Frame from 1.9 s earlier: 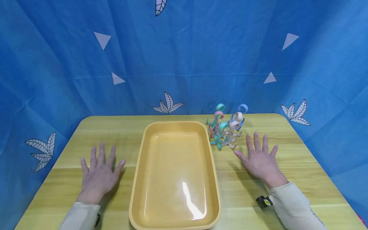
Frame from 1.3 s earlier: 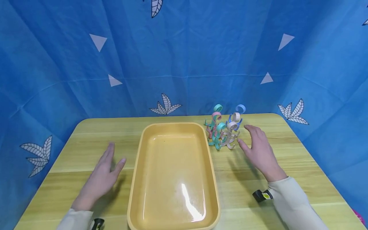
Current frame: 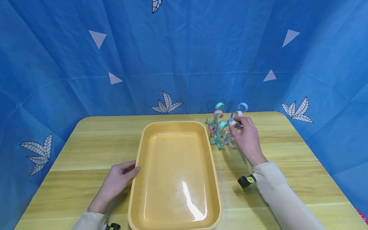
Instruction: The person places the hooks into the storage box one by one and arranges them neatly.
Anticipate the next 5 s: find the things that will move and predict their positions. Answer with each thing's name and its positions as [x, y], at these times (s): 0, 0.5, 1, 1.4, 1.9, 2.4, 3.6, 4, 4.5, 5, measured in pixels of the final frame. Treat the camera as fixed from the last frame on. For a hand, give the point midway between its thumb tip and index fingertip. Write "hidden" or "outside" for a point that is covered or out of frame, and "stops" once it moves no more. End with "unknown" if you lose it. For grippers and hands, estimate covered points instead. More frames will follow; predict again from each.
beige plastic hook: [231, 135] [232, 134] [238, 133] [235, 135] [218, 131] [193, 133] [164, 122] stops
left hand: [142, 163] [142, 164] [142, 164] [142, 164] [142, 164] [143, 165] [139, 144] stops
right hand: [233, 123] [236, 122] [243, 121] [238, 124] [219, 119] [193, 121] [162, 111] [162, 112] [169, 109] [190, 106]

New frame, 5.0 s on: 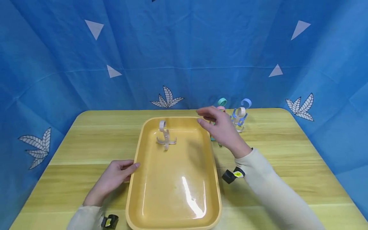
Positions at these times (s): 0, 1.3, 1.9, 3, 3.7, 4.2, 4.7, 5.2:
teal plastic hook: [216, 139] [216, 139] [223, 130] [225, 130] [226, 131] [224, 128] [219, 121] [200, 123]
right hand: [198, 116] [225, 120] [224, 121] [227, 122] [229, 122] [226, 119] [218, 112] [199, 113]

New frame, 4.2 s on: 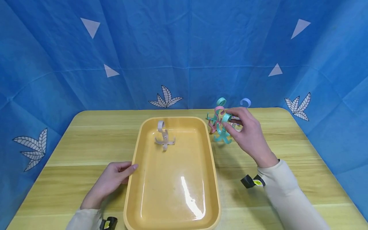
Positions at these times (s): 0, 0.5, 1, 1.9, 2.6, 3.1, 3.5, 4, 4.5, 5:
teal plastic hook: [224, 129] [217, 123] [198, 124] [189, 134] [191, 135] stops
right hand: [225, 119] [217, 112] [198, 113] [188, 123] [191, 124] [194, 124] [202, 124] [220, 118] [234, 112] [239, 111]

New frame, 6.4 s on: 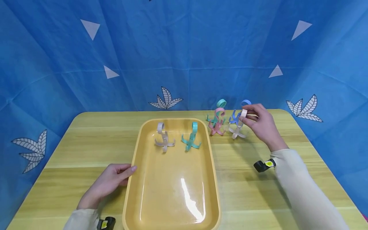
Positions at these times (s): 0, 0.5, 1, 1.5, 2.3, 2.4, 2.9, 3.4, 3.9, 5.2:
beige plastic hook: [239, 125] [243, 127] [241, 129] [234, 133] [216, 140] [213, 141] [201, 146] [189, 149] [172, 154] [154, 162]
right hand: [241, 113] [244, 113] [243, 116] [236, 122] [216, 133] [213, 135] [200, 140] [185, 142] [168, 146] [163, 151]

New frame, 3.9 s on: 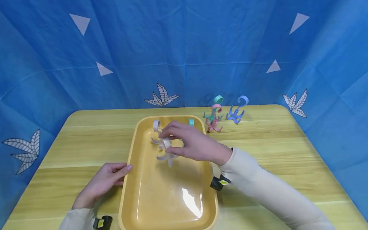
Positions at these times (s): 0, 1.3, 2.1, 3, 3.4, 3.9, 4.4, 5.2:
beige plastic hook: [168, 152] [151, 161] stops
pink plastic hook: [214, 119] [214, 119] [214, 119] [214, 119] [214, 119] [214, 119] [216, 121] [219, 126]
right hand: [164, 145] [160, 149] [178, 143] [212, 121] [216, 111] [217, 108] [218, 108] [220, 112]

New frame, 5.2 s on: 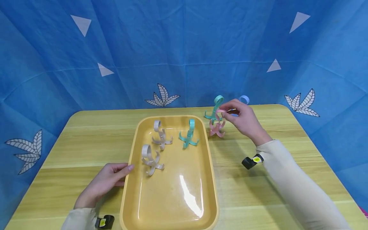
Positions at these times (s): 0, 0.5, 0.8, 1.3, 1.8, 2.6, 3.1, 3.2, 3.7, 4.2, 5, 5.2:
pink plastic hook: [218, 124] [221, 127] [222, 130] [224, 135] [218, 138] [196, 150] [192, 157] stops
right hand: [221, 111] [224, 113] [226, 116] [227, 121] [222, 123] [196, 138] [191, 146] [190, 147] [192, 149] [194, 146] [215, 129] [222, 121]

